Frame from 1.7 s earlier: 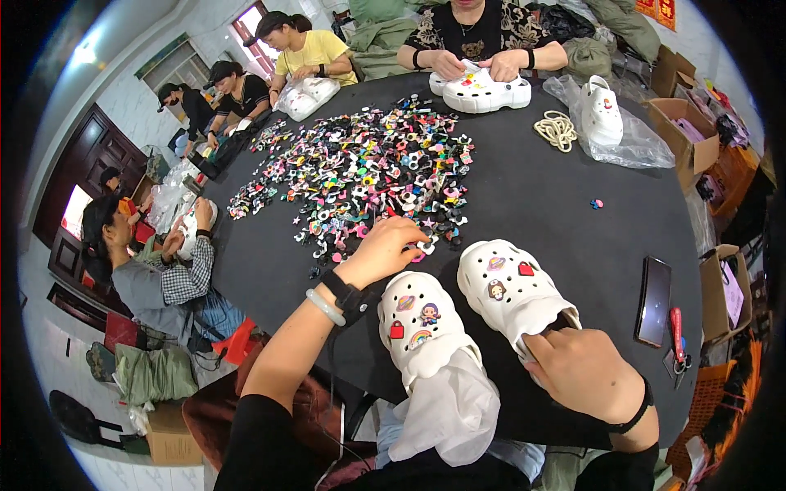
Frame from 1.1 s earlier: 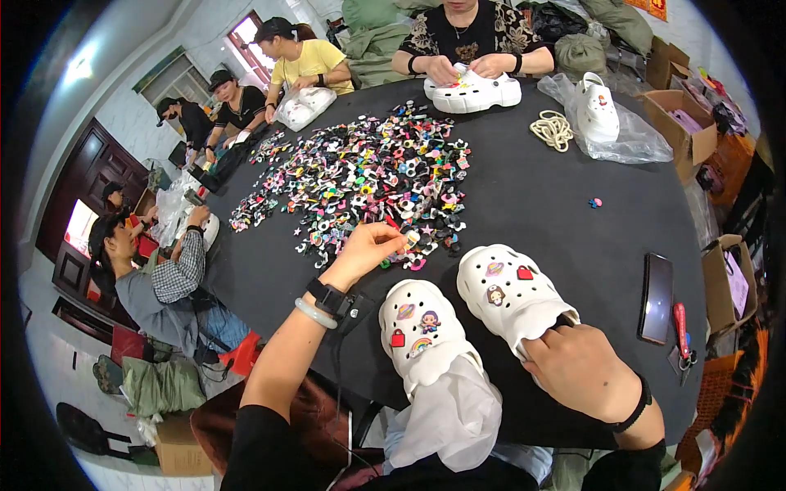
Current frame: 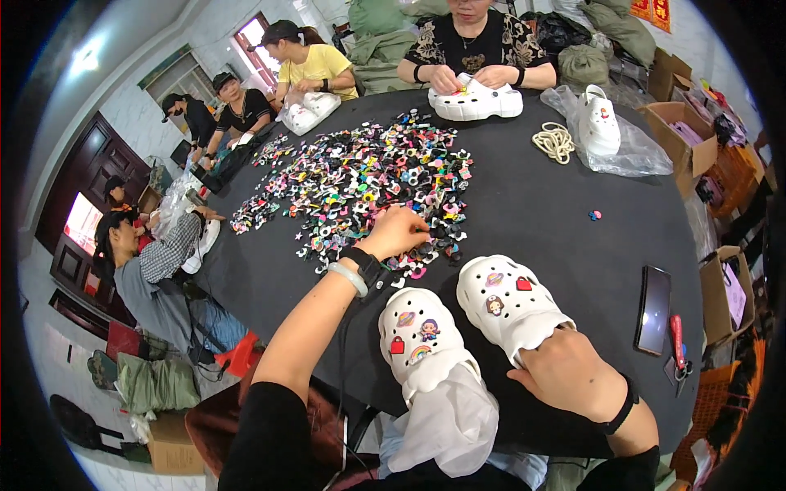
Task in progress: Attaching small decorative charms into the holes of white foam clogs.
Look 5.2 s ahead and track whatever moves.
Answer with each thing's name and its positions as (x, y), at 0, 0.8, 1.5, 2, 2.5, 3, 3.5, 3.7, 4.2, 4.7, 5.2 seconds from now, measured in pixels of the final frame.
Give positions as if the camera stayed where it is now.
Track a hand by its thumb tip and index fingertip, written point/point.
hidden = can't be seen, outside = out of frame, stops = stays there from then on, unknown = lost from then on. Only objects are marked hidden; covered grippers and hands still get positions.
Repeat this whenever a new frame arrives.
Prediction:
white foam clog with three charms: (512, 309) (514, 311) (521, 319) (530, 320) (530, 311) stops
purple star charm: hidden (428, 234) (516, 302) (518, 302) (514, 303) (510, 303) (514, 305) hidden hidden hidden hidden
left hand: (424, 238)/(422, 231) (427, 239)/(434, 228) (516, 299)/(517, 296) (511, 302)/(515, 298) (489, 327)/(510, 306) (502, 307)/(508, 301) (507, 306)/(512, 299) (504, 310)/(512, 304) (506, 314)/(510, 305) (493, 321)/(508, 313) (493, 330)/(509, 316)
right hand: (515, 378)/(534, 366) (516, 376)/(531, 361) (512, 395)/(521, 341) (504, 377)/(512, 337) (502, 373)/(510, 336) (502, 374)/(510, 344) (500, 374)/(511, 346) (499, 375)/(511, 346) (540, 345)/(522, 324) (540, 339)/(527, 321) (539, 340)/(522, 325)

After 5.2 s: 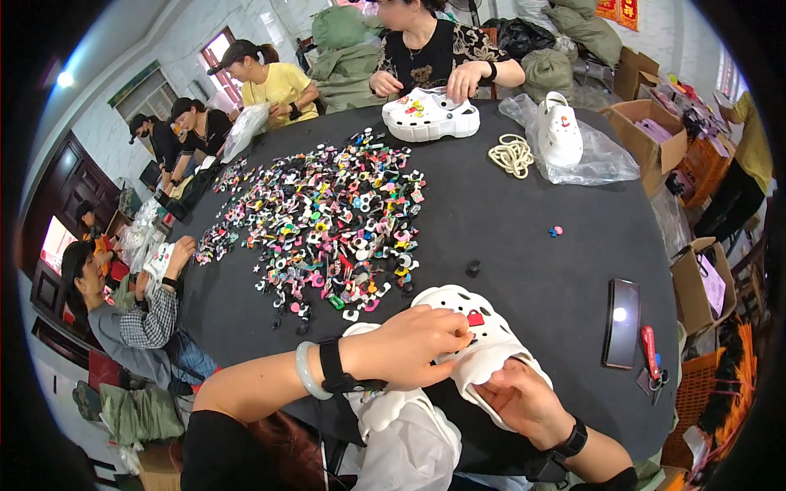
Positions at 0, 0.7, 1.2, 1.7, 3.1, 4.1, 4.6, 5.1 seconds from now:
white foam clog with three charms: (484, 344) (481, 346) (480, 345) (485, 344) (482, 343) (486, 350) (482, 346) (486, 360)
purple star charm: hidden hidden (468, 340) (470, 337) hidden (488, 353) (484, 347) (457, 335)
left hand: (448, 363)/(465, 347) (444, 367)/(468, 346) (440, 362)/(466, 346) (451, 344)/(473, 332) (453, 346)/(465, 344) (421, 361)/(449, 331) (401, 354)/(424, 328) (464, 344)/(469, 331)
right hand: (495, 372)/(478, 355) (505, 366)/(483, 347) (494, 374)/(474, 363) (503, 373)/(480, 359) (507, 379)/(483, 358) (502, 351)/(495, 342) (505, 335)/(493, 325) (505, 343)/(487, 345)

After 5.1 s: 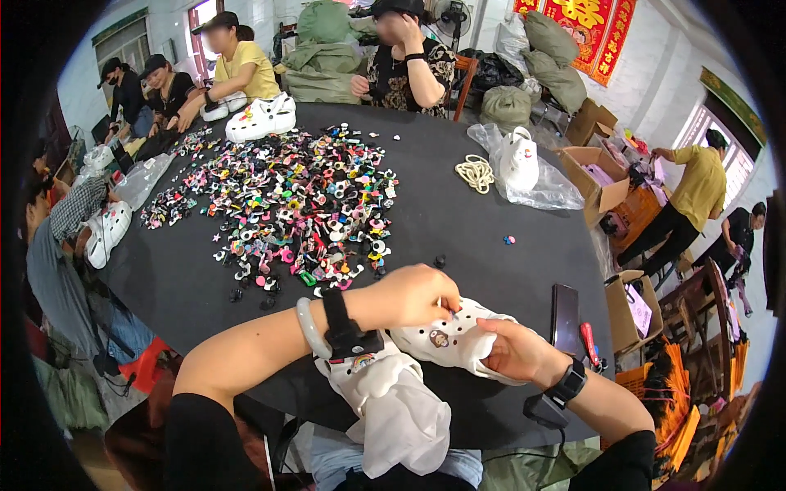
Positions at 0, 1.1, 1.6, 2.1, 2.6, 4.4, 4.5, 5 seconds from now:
purple star charm: (447, 307) (351, 275) stops
pink charm with black back: (440, 261) (444, 258) (444, 268) (475, 250) (481, 290) (466, 331) (465, 330) (471, 316)
left hand: (446, 318)/(449, 309) (349, 275)/(351, 269) (349, 270)/(351, 264) (322, 245)/(326, 242) (328, 245)/(332, 242) stops
right hand: (481, 319)/(460, 324) (452, 263)/(446, 254) (450, 277)/(445, 268) (494, 246)/(484, 243) (490, 284)/(483, 282) (480, 331)/(468, 327) (481, 331)/(469, 327) (484, 320)/(484, 312)

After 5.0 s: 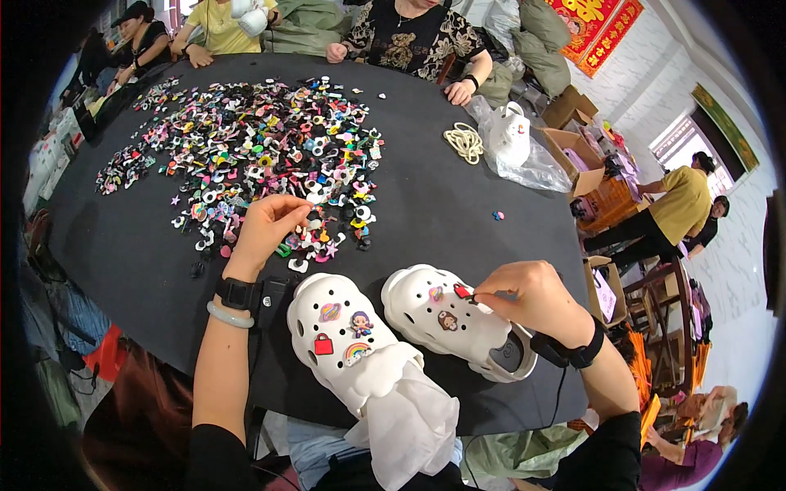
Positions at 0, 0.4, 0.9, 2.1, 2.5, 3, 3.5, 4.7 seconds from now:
pink charm with black back: (473, 300) (463, 315) (461, 311) hidden hidden hidden hidden hidden
round white and red charm: hidden hidden hidden (373, 213) (435, 206) (479, 243) (472, 298) (466, 301)
left hand: (304, 210)/(310, 206) (303, 211)/(309, 207) (297, 205)/(303, 201) (285, 199)/(290, 195) (284, 201)/(290, 195) (282, 195)/(290, 193) (281, 203)/(288, 199) (276, 203)/(278, 196)
right hand: (485, 303)/(484, 295) (475, 321)/(479, 314) (473, 316)/(478, 311) (387, 215)/(382, 206) (446, 205)/(424, 200) (487, 241)/(473, 229) (481, 307)/(466, 294) (449, 311)/(447, 304)

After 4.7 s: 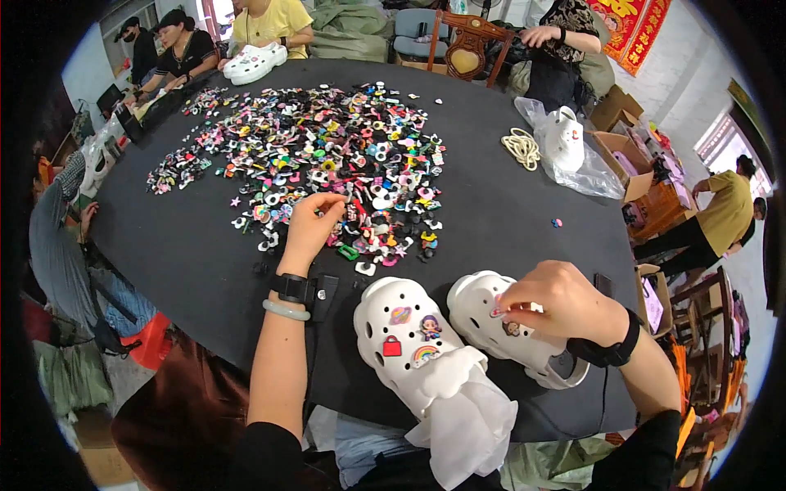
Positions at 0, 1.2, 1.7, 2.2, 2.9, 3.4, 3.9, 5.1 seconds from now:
white foam clog with three charms: (510, 329) (514, 323) (496, 280) (495, 283) (492, 285) stops
dark oblong charm: hidden (345, 220) (364, 209) (407, 230) (397, 253) (324, 250) (311, 263) (329, 264)
left hand: (343, 206)/(345, 199) (350, 223)/(343, 213) (355, 212)/(351, 205) (381, 240)/(392, 205) (365, 277)/(366, 232) (297, 260)/(287, 227) (287, 279)/(272, 244) (320, 260)/(325, 254)
right hand: (514, 316)/(512, 309) (561, 368)/(545, 334) (524, 307)/(516, 285) (501, 327)/(494, 305) stops

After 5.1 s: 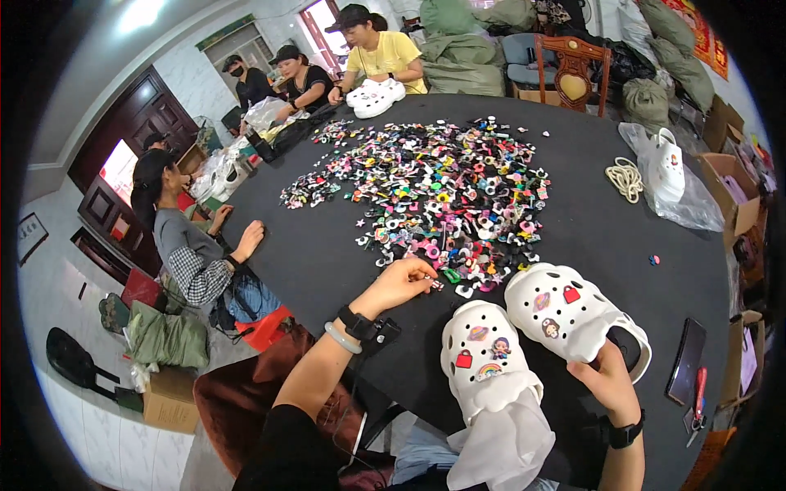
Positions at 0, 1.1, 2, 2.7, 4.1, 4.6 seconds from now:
white foam clog with three charms: (572, 319) (576, 320) (579, 321) (592, 332) stops
pale pink and lilac charm: hidden (428, 247) (468, 257) (580, 318) (573, 326) (579, 330)
left hand: (429, 281)/(435, 277) (424, 252)/(427, 244) (460, 260)/(468, 245) (577, 323)/(578, 312) (565, 326)/(574, 318) (570, 328)/(576, 322)
right hand: (573, 367)/(577, 341) (571, 368)/(576, 343) (573, 366)/(577, 342) (575, 374)/(576, 350) (587, 349)/(582, 326) (587, 350)/(580, 325)

